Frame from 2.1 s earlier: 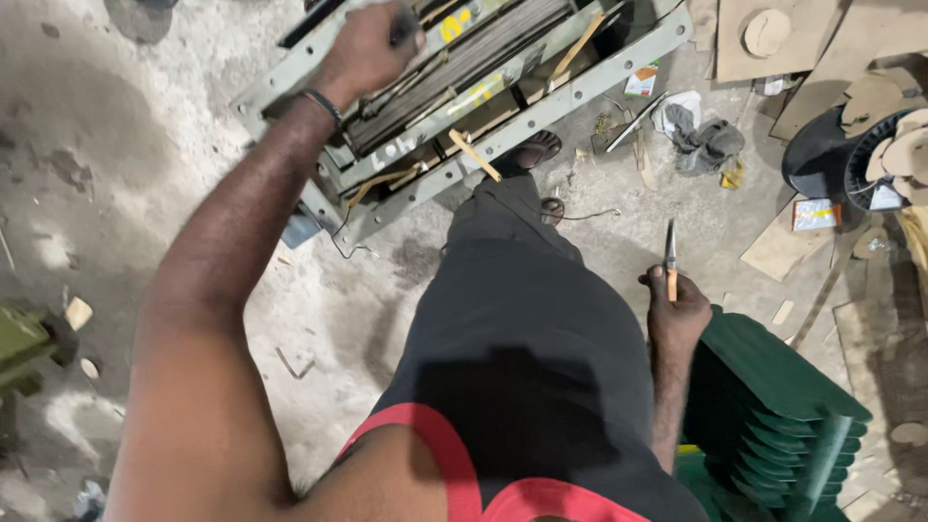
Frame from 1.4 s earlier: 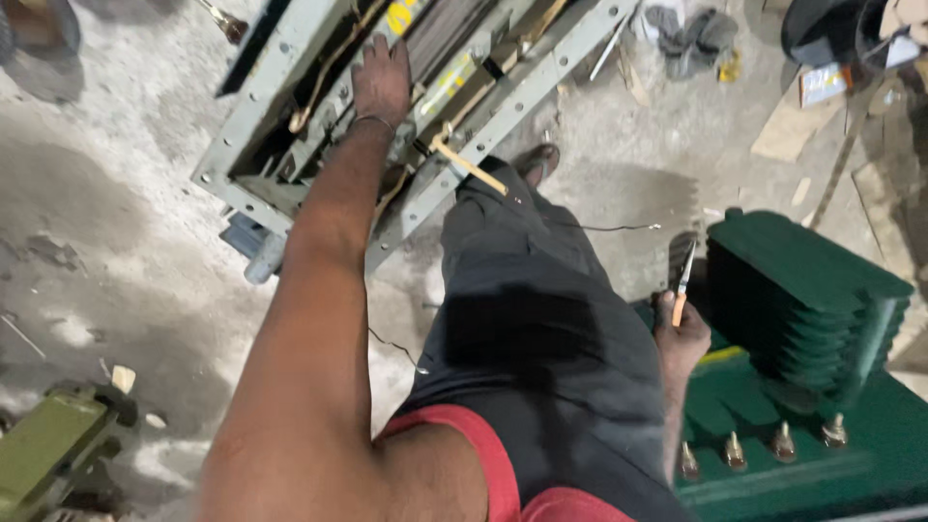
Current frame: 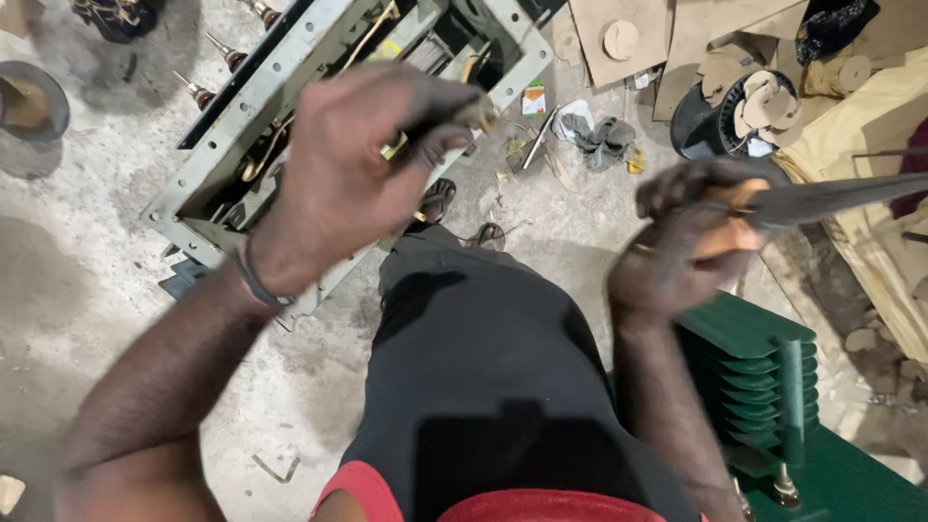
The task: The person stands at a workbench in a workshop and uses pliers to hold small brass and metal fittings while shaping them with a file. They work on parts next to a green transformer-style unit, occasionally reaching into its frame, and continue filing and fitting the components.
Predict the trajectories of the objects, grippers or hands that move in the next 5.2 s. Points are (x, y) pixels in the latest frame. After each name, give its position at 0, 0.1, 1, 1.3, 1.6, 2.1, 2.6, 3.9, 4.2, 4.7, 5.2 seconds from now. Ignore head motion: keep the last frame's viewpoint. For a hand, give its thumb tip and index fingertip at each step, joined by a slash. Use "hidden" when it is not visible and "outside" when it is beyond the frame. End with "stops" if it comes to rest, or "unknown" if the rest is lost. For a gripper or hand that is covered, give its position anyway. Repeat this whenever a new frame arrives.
orange-handled long-nose pliers: (768, 209) (585, 176) (586, 298) (569, 324) (533, 321) (500, 348) (450, 400) (484, 374) (526, 341) (533, 277) (491, 297)
brass threaded terminal stud: (461, 116) (532, 164) (550, 299) (524, 320) (483, 341) (408, 391) (372, 415) (401, 392) (379, 386) (401, 379) (421, 366)
small steel screw with washers: (486, 116) (555, 161) (563, 289) (534, 312) (492, 332) (414, 383) (386, 382) (433, 368) (396, 374) (421, 358) (438, 353)
left hand: (471, 121)/(473, 104) (517, 168)/(526, 146) (543, 298)/(542, 294) (502, 324)/(510, 317) (476, 342)/(474, 343) (395, 395)/(395, 390) (364, 416)/(356, 409) (398, 401)/(394, 388) (385, 389)/(370, 386) (415, 376)/(393, 378) (428, 373)/(410, 362)
right hand: (660, 187)/(683, 155) (618, 193)/(630, 162) (588, 308)/(592, 260) (577, 335)/(574, 287) (536, 344)/(537, 313) (490, 375)/(482, 365) (435, 421)/(454, 409) (478, 385)/(491, 379) (495, 361)/(509, 342) (498, 309)/(516, 288) (463, 340)/(470, 319)

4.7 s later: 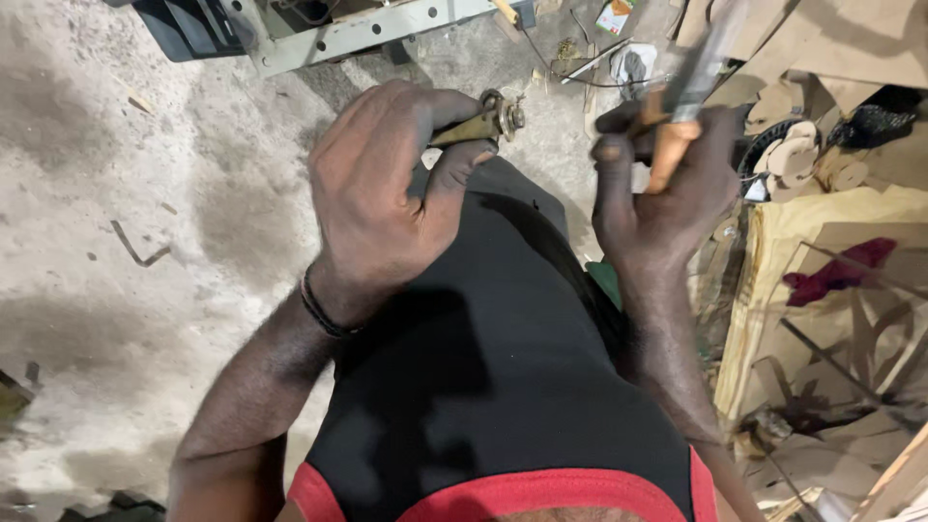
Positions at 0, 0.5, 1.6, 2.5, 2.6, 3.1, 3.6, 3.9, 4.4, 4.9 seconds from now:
orange-handled long-nose pliers: (682, 107) (611, 106) (632, 124) (622, 100) (622, 98) (617, 99) (626, 81) (621, 50) (629, 55) outside
brass threaded terminal stud: (467, 130) (483, 141) (482, 154) (467, 135) (478, 130) (459, 136) (439, 128) (460, 147) (448, 164) outside
small steel screw with washers: (513, 116) (516, 134) (530, 144) (519, 124) (519, 121) (517, 122) (518, 107) (512, 119) (511, 123) outside
left hand: (486, 138)/(461, 120) (488, 154)/(471, 127) (489, 164)/(471, 147) (472, 143)/(452, 128) (465, 131)/(454, 130) (463, 148)/(450, 128) (449, 133)/(434, 135) (487, 150)/(476, 111) (475, 131)/(466, 107) outside
right hand: (605, 130)/(643, 115) (542, 143)/(554, 128) (542, 144)/(563, 124) (528, 125)/(550, 105) (528, 126)/(552, 107) (530, 124)/(551, 110) (533, 109)/(553, 84) (517, 120)/(542, 89) (521, 121)/(538, 96) outside

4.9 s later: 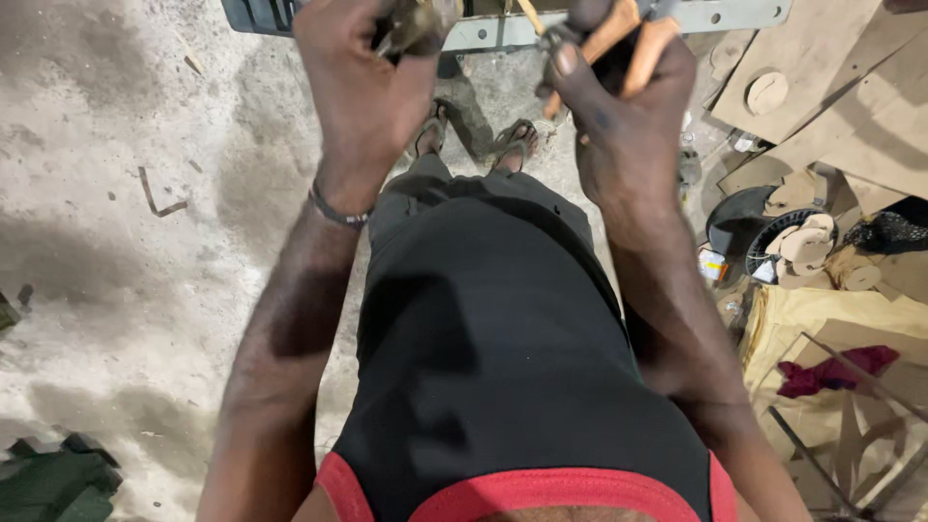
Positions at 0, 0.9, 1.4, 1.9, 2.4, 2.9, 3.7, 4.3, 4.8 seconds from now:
orange-handled long-nose pliers: (650, 7) (632, 28) (637, 79) (639, 101) (616, 106) (555, 104) (521, 73) (546, 78) (502, 106)
brass threaded terminal stud: (413, 29) (490, 105) (527, 173) (530, 219) (501, 206) (467, 198) (444, 193) (442, 170) (424, 199)
small steel screw with washers: (550, 41) (542, 64) (560, 103) (574, 138) (549, 137) (507, 127) (488, 124) (482, 104) (455, 110)
left hand: (447, 11)/(414, 27) (522, 68)/(525, 47) (557, 129)/(545, 102) (553, 158)/(560, 130) (535, 153)/(528, 129) (498, 145)/(489, 130) (481, 138)/(468, 120) (475, 119)/(462, 106) (446, 127)/(440, 126)
right hand: (561, 52)/(572, 30) (552, 67)/(555, 46) (567, 92)/(578, 82) (579, 130)/(594, 148) (564, 142)/(574, 128) (519, 135)/(529, 118) (515, 117)/(522, 104) (502, 109)/(513, 78) (464, 121)/(469, 94)

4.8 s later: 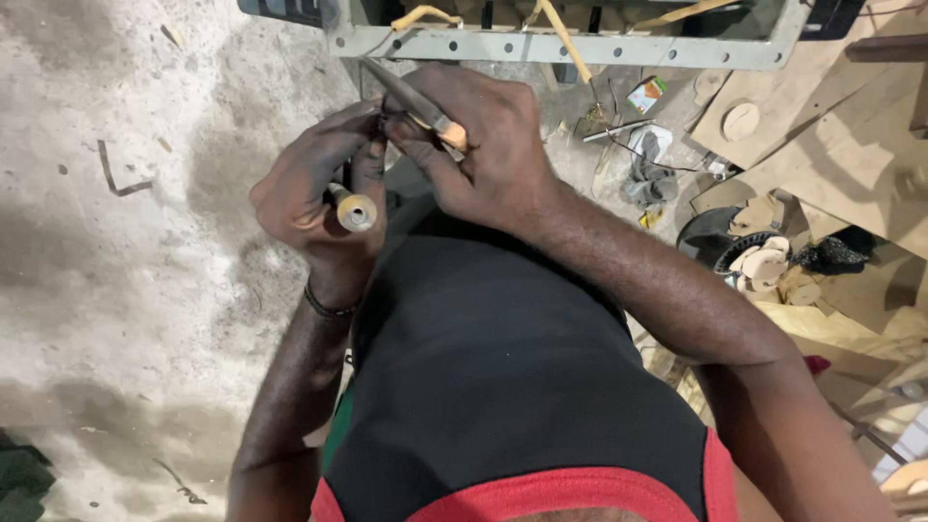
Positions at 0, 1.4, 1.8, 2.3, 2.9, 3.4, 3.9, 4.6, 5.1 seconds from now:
orange-handled long-nose pliers: (434, 119) (478, 118) (473, 132) (453, 97) (467, 103) (467, 78) (478, 92) (475, 85) (475, 104)
brass threaded terminal stud: (351, 207) (385, 208) (383, 215) (395, 218) (378, 203) (386, 184) (395, 197) (400, 183) (377, 153)
small steel screw with washers: (386, 119) (423, 130) (418, 134) (411, 124) (404, 116) (416, 101) (426, 117) (420, 121) (410, 137)
copper lead wire with tan paper sleeve: (392, 29) (353, 71) (347, 68) (327, 57) (311, 39) (309, 23) (320, 30) (309, 21) (315, 48)
left hand: (377, 134)/(369, 133) (416, 147)/(406, 147) (410, 158)/(398, 142) (415, 149)/(397, 130) (408, 131)/(381, 122) (428, 130)/(404, 108) (431, 144)/(409, 119) (424, 134)/(398, 103) (358, 171)/(364, 142)
right hand: (394, 131)/(400, 104) (428, 128)/(436, 108) (423, 121)/(425, 112) (414, 115)/(435, 129) (419, 113)/(442, 102) (429, 106)/(450, 115) (432, 107)/(446, 117) (425, 113)/(440, 107) (419, 135)/(426, 111)

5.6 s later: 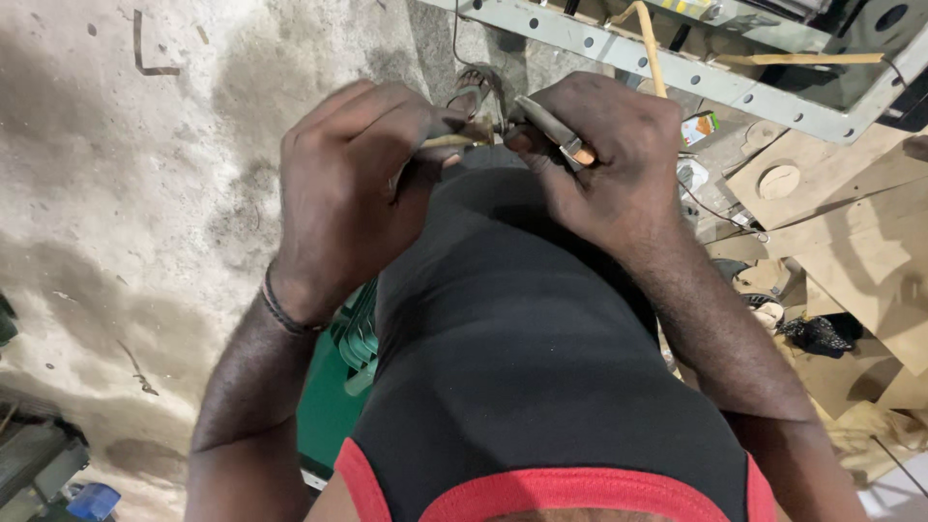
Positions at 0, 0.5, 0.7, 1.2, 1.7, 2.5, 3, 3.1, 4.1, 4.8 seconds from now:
orange-handled long-nose pliers: (566, 139) (562, 139) (565, 135) (568, 124) (576, 128) (576, 121) (586, 119) (588, 121) (569, 117) (668, 79)
brass threaded terminal stud: (452, 139) (468, 134) (473, 139) (467, 132) (461, 135) (473, 126) (496, 131) (484, 130) (497, 131) (423, 69)
small steel screw with washers: (502, 132) (500, 132) (500, 138) (507, 129) (515, 130) (519, 125) (528, 129) (529, 125) (521, 125) (447, 61)
copper lead wire with tan paper sleeve: (457, 15) (456, 17) (456, 21) (455, 16) (456, 12) (463, 8) (462, 8) outside outside outside
left hand: (450, 141)/(444, 139) (436, 149)/(446, 132) (457, 133)/(457, 135) (471, 146)/(457, 117) (462, 134)/(441, 119) (485, 148)/(454, 110) (478, 142)/(461, 125) (494, 158)/(462, 117) (498, 139)/(471, 118) (436, 110)/(444, 63)
right hand: (518, 134)/(526, 117) (528, 131)/(524, 118) (515, 135)/(526, 136) (520, 122)/(528, 135) (526, 125)/(539, 141) (531, 121)/(538, 127) (539, 119)/(546, 128) (539, 119)/(546, 126) (523, 118)/(538, 123) (648, 115)/(653, 84)

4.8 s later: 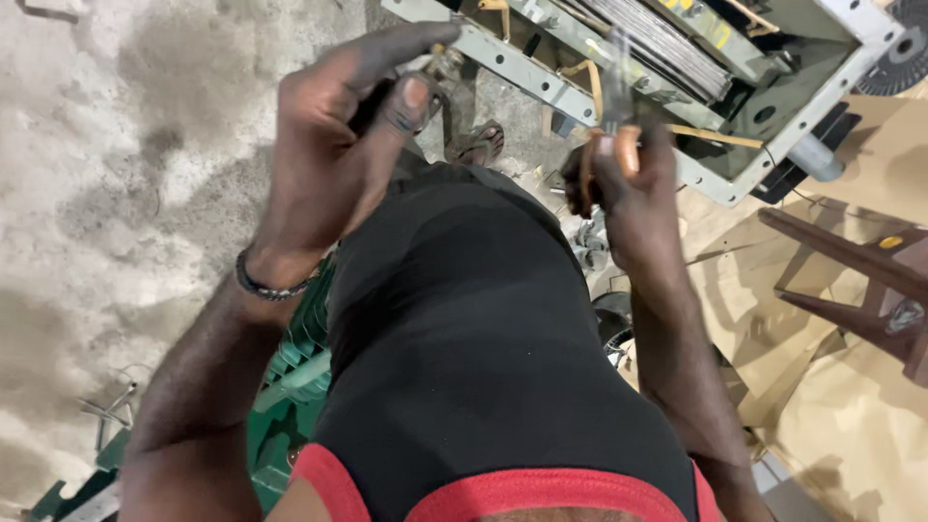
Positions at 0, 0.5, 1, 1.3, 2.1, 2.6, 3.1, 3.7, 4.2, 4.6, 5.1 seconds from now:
orange-handled long-nose pliers: (618, 123) (524, 107) (519, 102) (513, 98) (481, 105) (483, 126) (503, 148) (503, 161) (538, 217) (711, 325) (626, 324)
brass threaded terminal stud: (423, 64) (440, 65) (443, 75) (433, 39) (422, 90) (422, 96) (454, 123) (461, 116) (361, 197) (351, 164) (541, 71)
small steel screw with washers: (448, 61) (462, 64) (461, 59) (447, 24) (440, 83) (437, 83) (466, 113) (469, 108) (405, 151) (370, 175) hidden
copper lead wire with tan paper sleeve: (476, 7) hidden hidden hidden (440, 38) (426, 42) hidden hidden hidden (393, 37) (426, 39)
left hand: (430, 106)/(445, 63) (427, 88)/(444, 52) (441, 89)/(452, 55) (405, 51)/(419, 62) (420, 111)/(416, 104) (425, 117)/(421, 128) (450, 136)/(444, 176) (432, 137)/(440, 114) (385, 186)/(375, 171) (378, 149)/(364, 132) (577, 76)/(579, 59)
right hand: (599, 152)/(605, 126) (506, 128)/(501, 111) (482, 116)/(508, 108) (489, 115)/(509, 129) (472, 124)/(471, 92) (465, 138)/(484, 125) (485, 162)/(509, 133) (485, 167)/(507, 165) (526, 227)/(539, 201) (675, 309)/(679, 304) (613, 312)/(609, 310)

